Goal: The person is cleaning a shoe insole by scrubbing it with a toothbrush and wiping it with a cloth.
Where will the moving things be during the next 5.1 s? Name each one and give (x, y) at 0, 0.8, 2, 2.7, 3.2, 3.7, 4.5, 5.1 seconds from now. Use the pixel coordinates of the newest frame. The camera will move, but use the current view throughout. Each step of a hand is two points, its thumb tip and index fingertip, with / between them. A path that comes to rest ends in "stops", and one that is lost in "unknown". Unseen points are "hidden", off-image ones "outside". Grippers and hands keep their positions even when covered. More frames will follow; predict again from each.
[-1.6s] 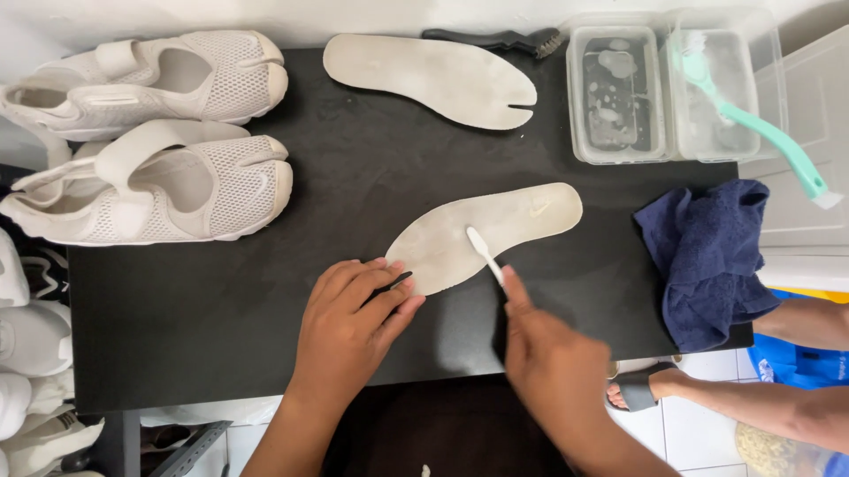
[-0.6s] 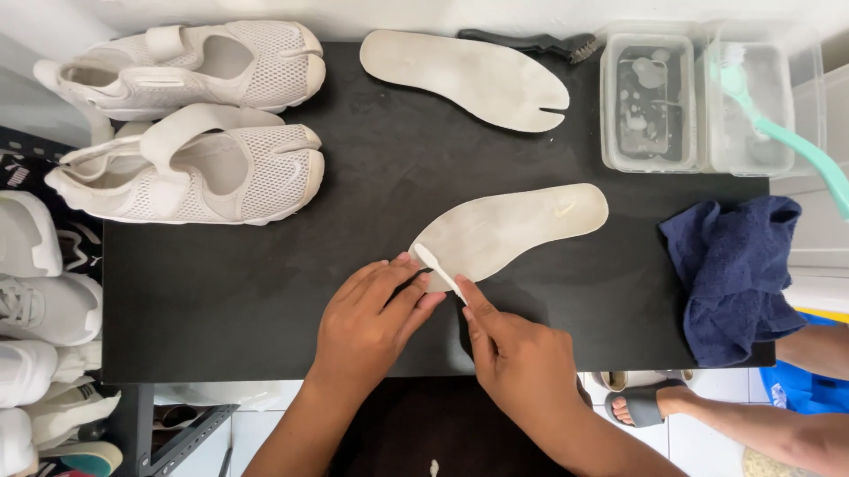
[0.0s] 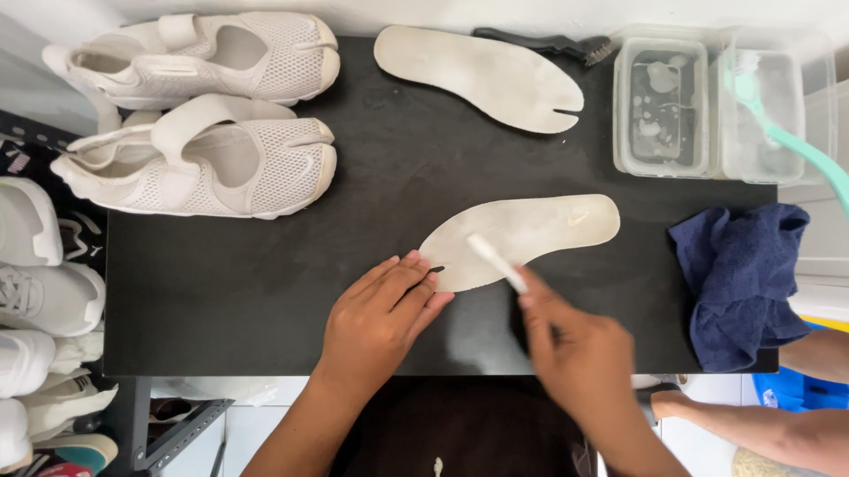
white toothbrush: (515, 278) (496, 291) (493, 277) (529, 270) (516, 284) (611, 272) (582, 286) (483, 301)
right hand: (532, 302)/(518, 286) (507, 313)/(501, 283) (497, 297)/(509, 292) (531, 292)/(542, 288) (523, 308)/(530, 304) (613, 291)/(618, 296) (599, 304)/(594, 315) (496, 318)/(493, 299)

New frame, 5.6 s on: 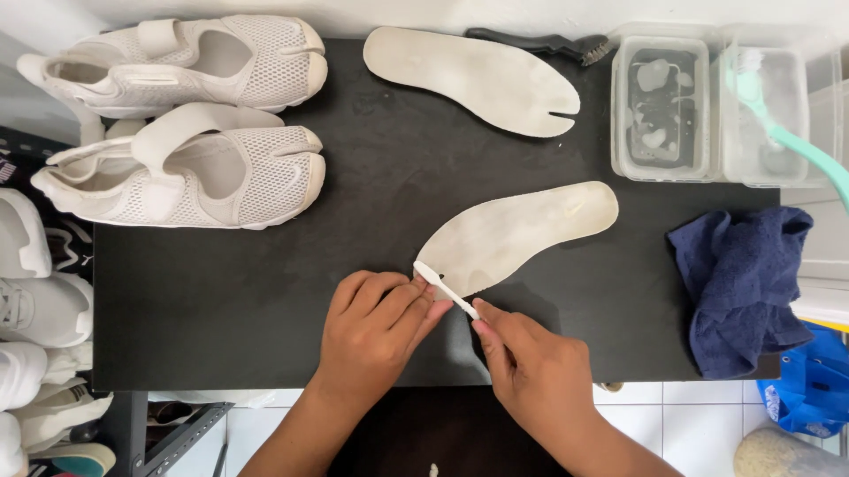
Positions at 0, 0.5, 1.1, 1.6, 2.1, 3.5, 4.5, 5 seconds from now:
white toothbrush: (468, 309) (487, 298) (509, 319) (584, 279) (516, 330) (620, 272) (635, 261) (617, 252)
right hand: (483, 326)/(479, 306) (504, 325)/(494, 292) (529, 343)/(516, 312) (594, 304)/(592, 276) (528, 357)/(524, 323) (624, 291)/(624, 275) (642, 278)/(638, 265) (622, 272)/(621, 254)

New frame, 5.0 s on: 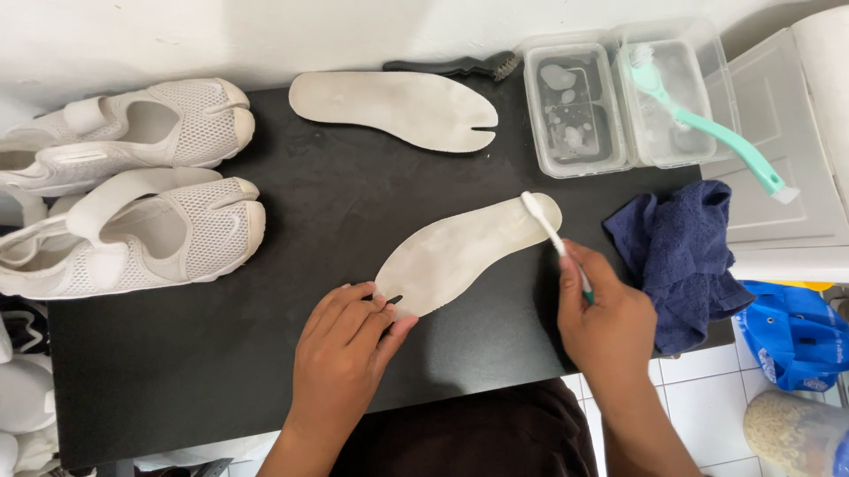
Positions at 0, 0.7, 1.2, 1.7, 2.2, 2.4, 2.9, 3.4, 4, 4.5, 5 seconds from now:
white toothbrush: (560, 246) (483, 285) (468, 302) (475, 295) (463, 303) (490, 278) (437, 318) (471, 281) (469, 290) (470, 277) (469, 288)
left hand: (412, 318)/(391, 317) (411, 317)/(389, 310) (413, 313)/(402, 298) (413, 315)/(399, 303) (415, 313)/(399, 303) (415, 314)/(399, 304) (416, 310)/(397, 305) (414, 312)/(395, 308) (414, 312)/(398, 306) (416, 315)/(401, 295) (415, 314)/(400, 295)
right hand: (567, 265)/(565, 248) (495, 306)/(485, 278) (485, 326)/(465, 297) (492, 313)/(476, 299) (487, 324)/(478, 335) (506, 295)/(494, 268) (459, 336)/(436, 306) (483, 297)/(484, 324) (482, 310)/(478, 318) (491, 298)/(472, 267) (487, 310)/(475, 305)

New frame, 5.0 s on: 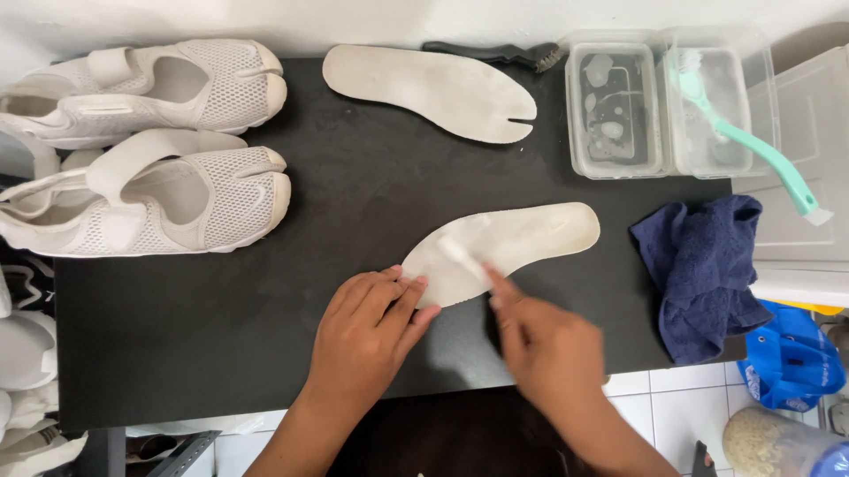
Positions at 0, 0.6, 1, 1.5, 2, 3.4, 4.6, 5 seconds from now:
white toothbrush: (488, 282) (485, 304) (510, 305) (529, 281) (550, 275) (494, 278) (491, 278) (462, 303)
left hand: (436, 305)/(422, 284) (436, 305)/(422, 284) (436, 305)/(422, 284) (434, 305)/(422, 284) (434, 304)/(423, 284) (436, 306)/(423, 285) (431, 295)/(417, 288) (421, 292)/(417, 289)
right hand: (506, 307)/(493, 301) (508, 333)/(492, 297) (525, 332)/(513, 309) (541, 309)/(535, 270) (559, 304)/(558, 264) (510, 304)/(498, 269) (515, 309)/(494, 306) (498, 331)/(501, 355)

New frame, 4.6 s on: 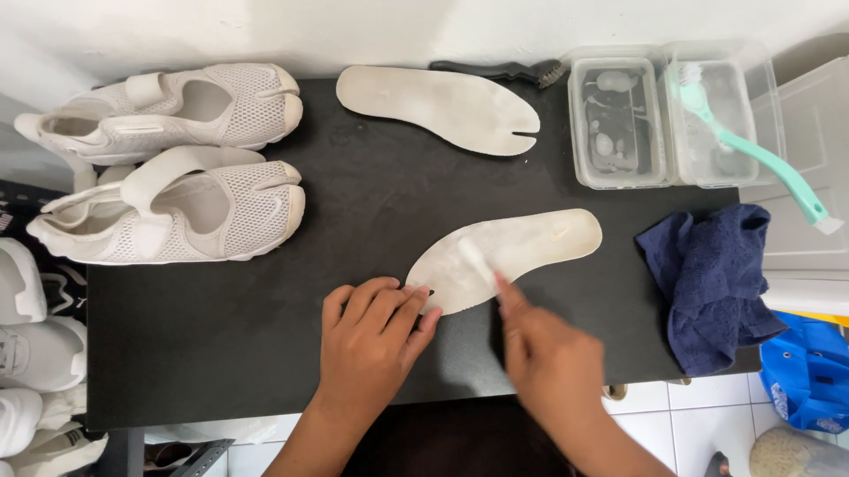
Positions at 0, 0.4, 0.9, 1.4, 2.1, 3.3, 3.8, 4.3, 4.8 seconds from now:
white toothbrush: (497, 286) (469, 311) (479, 289) (479, 297) (499, 304) (515, 327) (547, 281) (491, 312) (572, 263)
left hand: (438, 303)/(424, 296) (428, 299)/(425, 296) (425, 294)/(419, 302) (426, 296)/(417, 305) (427, 297)/(421, 295) (415, 297)/(413, 312) (433, 299)/(442, 283) stops
right hand: (522, 317)/(500, 314) (505, 339)/(508, 362) (500, 307)/(480, 275) (507, 323)/(487, 311) (515, 325)/(515, 347) (531, 348)/(524, 358) (558, 302)/(551, 302) (510, 337)/(496, 303) (586, 292)/(578, 256)

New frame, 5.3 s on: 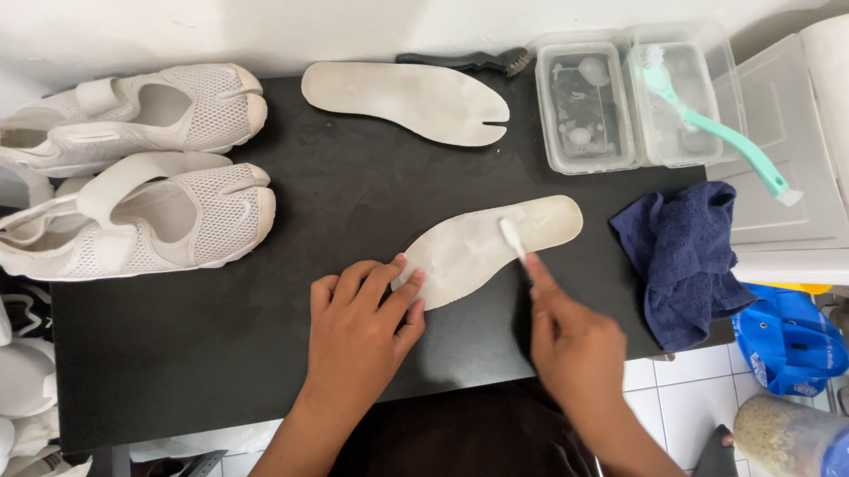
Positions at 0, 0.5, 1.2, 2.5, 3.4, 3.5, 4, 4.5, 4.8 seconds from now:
white toothbrush: (527, 268) (502, 289) (540, 283) (536, 247) (451, 280) (449, 284) (462, 276) (488, 259) (451, 283)
right hand: (543, 298)/(532, 261) (522, 320)/(507, 285) (552, 313)/(549, 276) (546, 270)/(539, 233) (473, 308)/(452, 267) (472, 311)/(450, 271) (485, 302)/(461, 268) (506, 280)/(489, 246) (475, 306)/(453, 274)

